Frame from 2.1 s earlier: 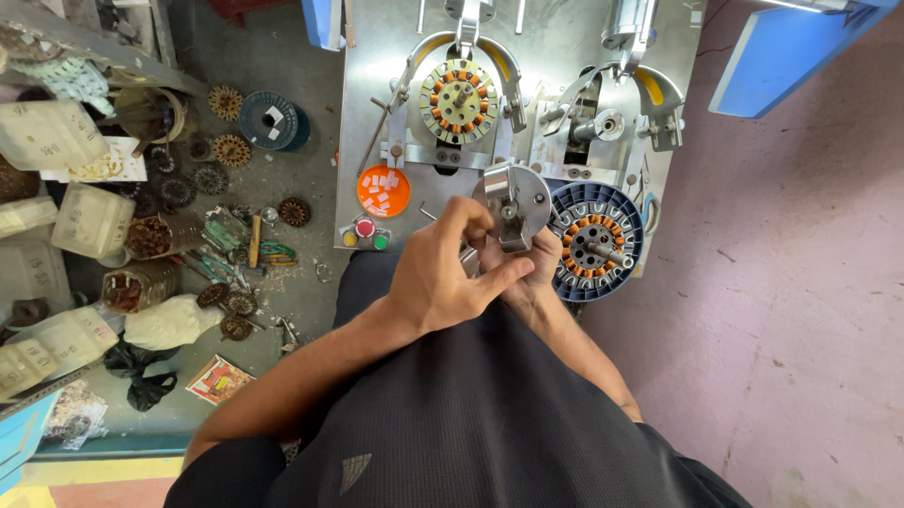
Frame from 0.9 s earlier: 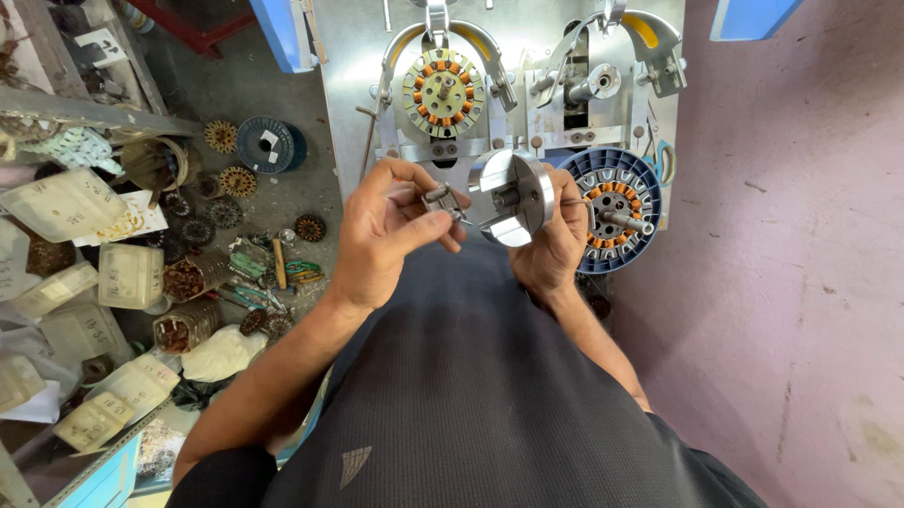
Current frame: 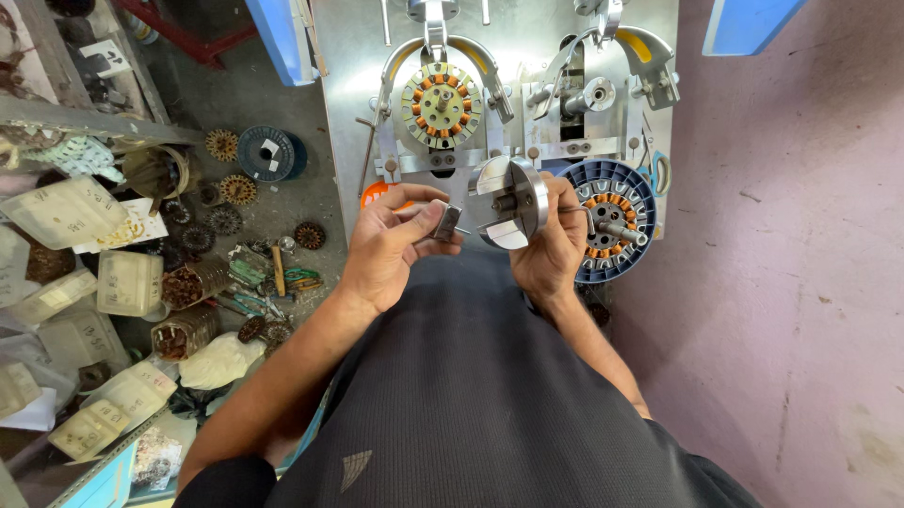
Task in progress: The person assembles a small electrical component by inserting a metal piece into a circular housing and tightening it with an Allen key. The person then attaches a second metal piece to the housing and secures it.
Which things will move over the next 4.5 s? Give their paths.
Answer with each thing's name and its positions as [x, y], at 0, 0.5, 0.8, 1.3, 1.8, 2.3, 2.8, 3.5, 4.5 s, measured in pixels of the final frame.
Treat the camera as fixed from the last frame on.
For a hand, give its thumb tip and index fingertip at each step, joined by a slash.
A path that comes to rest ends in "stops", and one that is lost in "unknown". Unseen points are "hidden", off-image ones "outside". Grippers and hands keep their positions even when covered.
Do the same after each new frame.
round slotted metal housing: [508, 202] [499, 206] [491, 209] [489, 207] [486, 203] [490, 201] [495, 195] [483, 201] [519, 203]
small metal block insert: [444, 220] [455, 209] [465, 212] [463, 209] [459, 209] [455, 203] [459, 200] [447, 202] [463, 206]
silver Allen key: [579, 212] [576, 229] [571, 232] [570, 233] [566, 233] [570, 231] [570, 225] [561, 236] [606, 292]
left hand: [432, 205]/[441, 199] [459, 205]/[443, 207] [466, 206]/[448, 211] [464, 205]/[448, 207] [464, 203]/[449, 186] [460, 200]/[439, 176] [463, 199]/[460, 164] [453, 203]/[439, 164] [453, 221]/[427, 188]
right hand: [551, 201]/[537, 202] [539, 211]/[527, 207] [534, 214]/[519, 211] [530, 214]/[517, 212] [526, 210]/[513, 210] [531, 210]/[527, 213] [537, 201]/[524, 204] [528, 214]/[518, 210] [561, 264]/[542, 242]

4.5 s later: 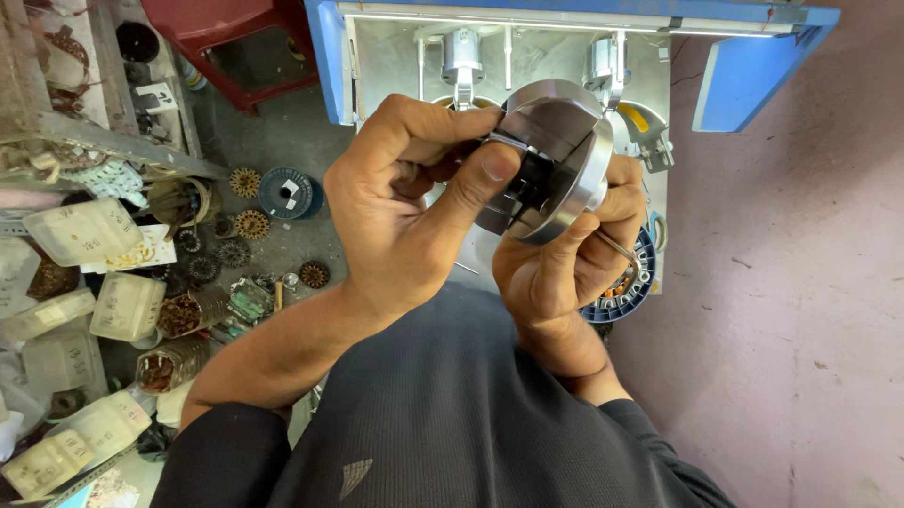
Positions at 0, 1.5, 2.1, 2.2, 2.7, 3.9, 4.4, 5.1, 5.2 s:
round slotted metal housing: [551, 161] [461, 181] [465, 192] [467, 192] [465, 197] [470, 205] stops
silver Allen key: [619, 248] [487, 177] [502, 183] [482, 186] [467, 197] [481, 224] [509, 207] [555, 200] [579, 203]
left hand: [501, 160]/[478, 140] [431, 176]/[441, 153] [432, 186]/[447, 165] [433, 188]/[451, 167] [437, 187]/[459, 165] [447, 196]/[466, 174] [441, 194]/[446, 175] [447, 192]/[450, 172] [447, 191]/[451, 172]
right hand: [582, 219]/[563, 210] [503, 163]/[503, 158] [476, 187]/[500, 177] [466, 196]/[497, 181] [468, 207]/[478, 194] [467, 216]/[484, 196] [491, 202]/[511, 195] [547, 196]/[543, 188] [555, 195]/[550, 189]

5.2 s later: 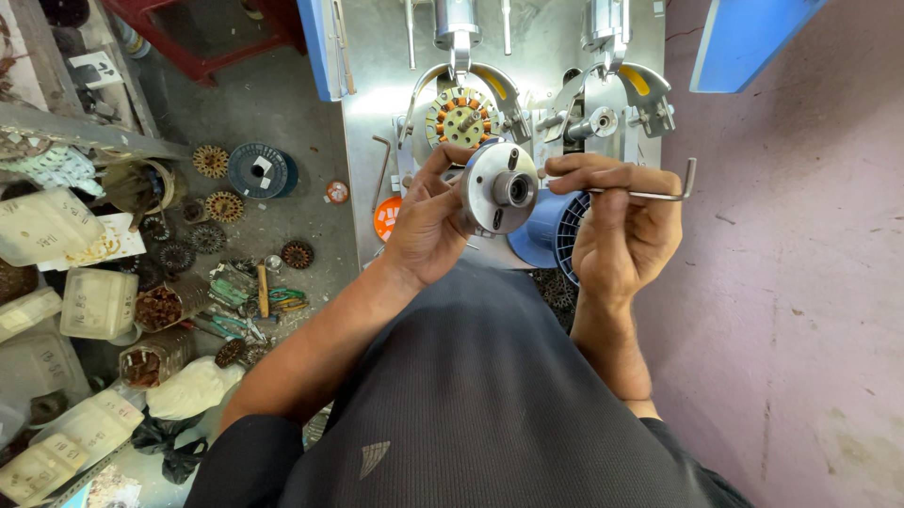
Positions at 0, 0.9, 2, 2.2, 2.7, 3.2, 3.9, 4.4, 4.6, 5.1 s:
round slotted metal housing: [499, 188] [516, 182] [547, 190] [543, 196] [583, 180] [565, 227] [596, 236] [561, 203] [532, 207] [522, 210]
small metal block insert: hidden [486, 182] [509, 200] [507, 207] [480, 186] hidden hidden [452, 223] [474, 232] [469, 228]
silver Allen key: [633, 195] [602, 240] [619, 262] [617, 261] [638, 223] hidden hidden [615, 215] [587, 219] [576, 225]
left hand: [469, 179]/[471, 157] [493, 174]/[476, 152] [510, 203]/[494, 177] [512, 211]/[490, 181] [471, 188]/[466, 168] [467, 192]/[457, 182] [452, 175]/[443, 176] [491, 209]/[488, 208] [524, 221]/[516, 223] [504, 218]/[490, 217]
right hand: [605, 187]/[598, 179] [555, 196]/[542, 189] [593, 212]/[571, 203] [591, 210]/[570, 204] [602, 193]/[603, 172] [581, 236]/[570, 215] [619, 233]/[603, 215] [583, 205]/[569, 192] [553, 206]/[538, 197] [541, 208]/[528, 194]

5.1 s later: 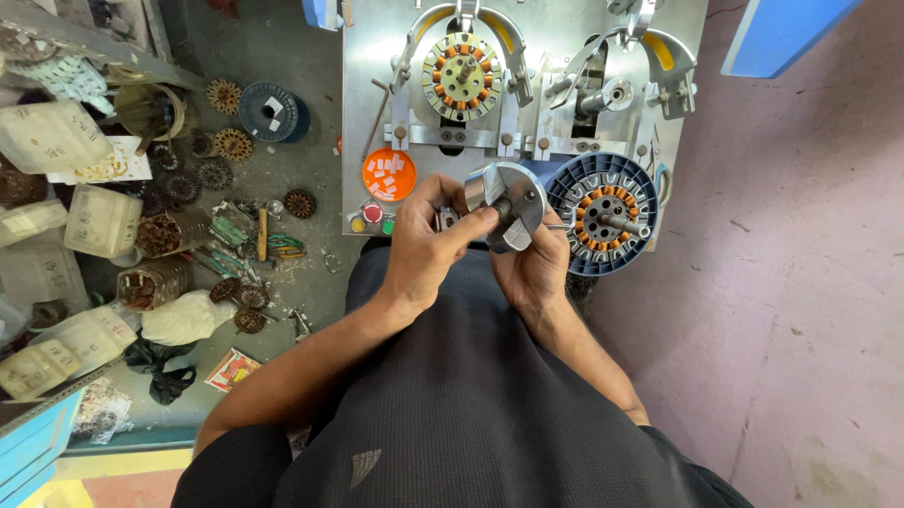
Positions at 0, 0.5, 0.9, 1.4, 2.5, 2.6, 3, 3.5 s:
round slotted metal housing: [506, 205] [522, 201] [537, 197] [548, 188] [542, 182] [540, 182] [538, 181] [501, 200]
small metal block insert: [445, 219] [470, 206] [499, 203] [518, 192] [517, 185] [517, 187] [513, 189] hidden
silver Allen key: [562, 227] [581, 229] [601, 240] [615, 233] [611, 230] [610, 230] [611, 231] [595, 259]
left hand: [482, 213]/[469, 209] [473, 207]/[467, 192] [499, 197]/[481, 191] [519, 189]/[501, 182] [517, 177]/[492, 166] [517, 178]/[489, 165] [516, 179]/[488, 166] [479, 203]/[475, 157]
right hand: [526, 204]/[514, 188] [548, 205]/[541, 186] [576, 204]/[557, 195] [588, 197]/[568, 189] [585, 194]/[559, 188] [584, 193]/[559, 188] [583, 192]/[556, 189] [520, 219]/[548, 189]

